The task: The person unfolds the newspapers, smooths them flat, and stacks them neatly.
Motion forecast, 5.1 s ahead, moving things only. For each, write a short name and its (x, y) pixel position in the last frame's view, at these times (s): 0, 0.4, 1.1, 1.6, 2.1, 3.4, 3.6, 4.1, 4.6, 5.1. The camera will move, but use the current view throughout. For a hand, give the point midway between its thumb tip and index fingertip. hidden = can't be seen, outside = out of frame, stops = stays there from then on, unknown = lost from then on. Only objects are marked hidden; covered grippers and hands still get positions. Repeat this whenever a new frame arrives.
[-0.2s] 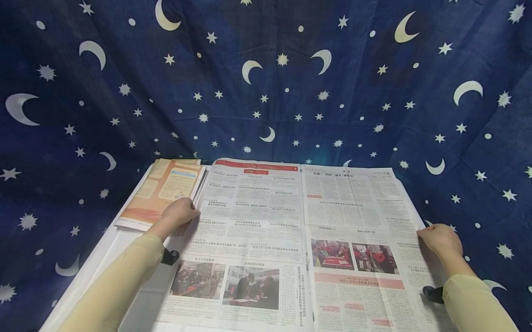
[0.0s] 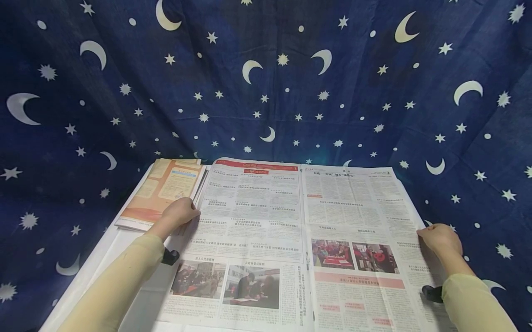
left hand: (195, 216) (195, 215) (198, 211) (204, 199) (205, 192) (131, 196) (131, 197) (127, 203) stops
right hand: (429, 238) (429, 238) (431, 232) (412, 216) (360, 203) (224, 211) (216, 211) (194, 216) (190, 222) (190, 223)

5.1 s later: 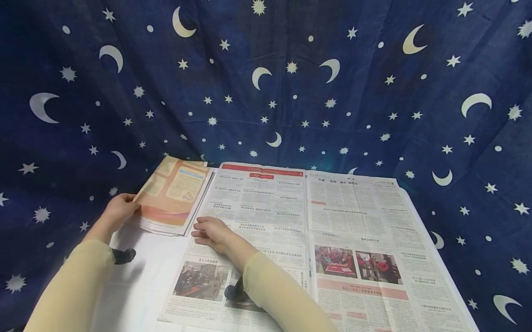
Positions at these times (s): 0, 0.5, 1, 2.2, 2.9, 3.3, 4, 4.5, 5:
newspaper with orange back page: (171, 192) (173, 180) (199, 176) (267, 182) (296, 210) (298, 214) (306, 213) stops
left hand: (135, 202) (138, 191) (165, 187) (238, 203) (269, 233) (270, 239) (279, 235) (278, 233) (278, 231)
right hand: (196, 223) (197, 215) (207, 197) (287, 198) (317, 225) (320, 229) (329, 227) (329, 229) (330, 231)

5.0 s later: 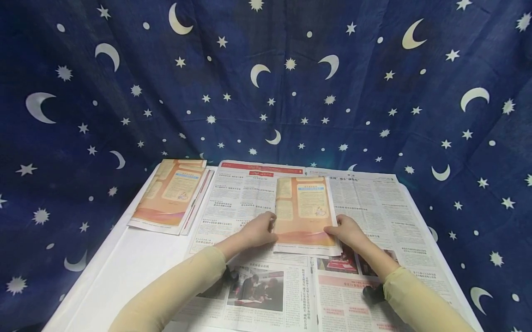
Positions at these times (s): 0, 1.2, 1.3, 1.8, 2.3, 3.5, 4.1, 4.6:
newspaper with orange back page: (306, 213) (306, 213) (305, 211) (298, 205) (287, 204) (270, 208) stops
left hand: (279, 229) (283, 233) (284, 227) (285, 196) (264, 186) (236, 191) (220, 200) (220, 206)
right hand: (331, 228) (335, 219) (333, 216) (312, 198) (284, 194) (265, 208) (320, 205) (333, 215)

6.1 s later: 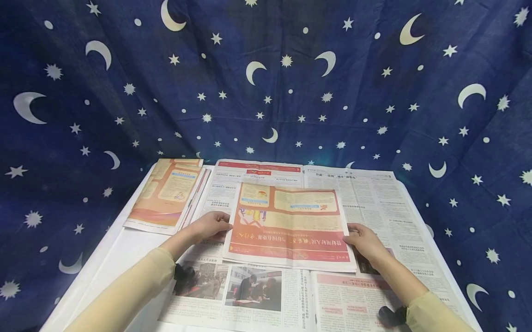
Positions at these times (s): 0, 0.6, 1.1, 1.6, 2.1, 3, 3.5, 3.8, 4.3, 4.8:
newspaper with orange back page: (288, 224) (290, 226) (290, 225) (290, 225) (292, 224) (290, 211) (290, 213) (292, 212) (300, 219) (308, 224)
left hand: (234, 226) (230, 226) (229, 222) (233, 216) (240, 205) (238, 187) (239, 185) (242, 192) (247, 197) (256, 202)
right hand: (347, 231) (348, 232) (352, 229) (349, 228) (347, 216) (342, 197) (343, 199) (346, 203) (352, 207) (363, 212)

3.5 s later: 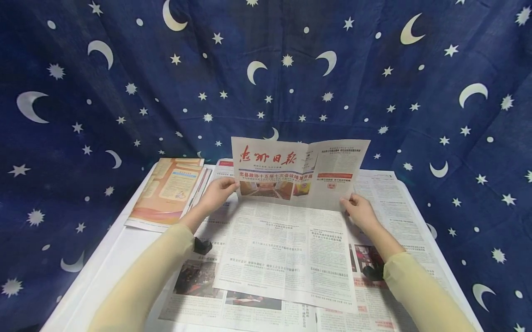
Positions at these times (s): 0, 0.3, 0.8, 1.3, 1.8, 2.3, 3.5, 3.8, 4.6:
newspaper with orange back page: (291, 212) (292, 212) (300, 218) (309, 224) (317, 230) (320, 232) stops
left hand: (240, 184) (243, 192) (248, 196) (257, 202) (264, 206) (267, 209) (267, 208) (267, 207) (330, 247)
right hand: (343, 198) (347, 203) (353, 207) (363, 212) (372, 218) (377, 223) (377, 222) (376, 222) (380, 217)

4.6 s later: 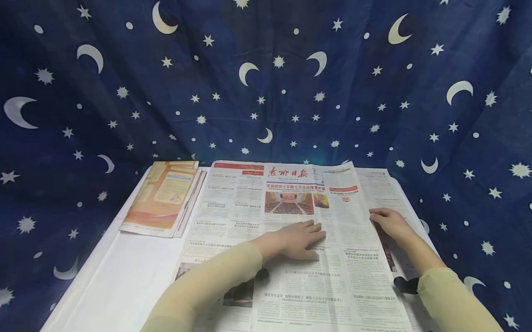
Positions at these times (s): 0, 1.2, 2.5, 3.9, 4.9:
newspaper with orange back page: (316, 232) (318, 236) (319, 233) (295, 234) (301, 237)
left hand: (325, 245) (342, 215) (283, 194) (202, 200) (194, 218)
right hand: (373, 215) (346, 212) (369, 222) (399, 221) (422, 230)

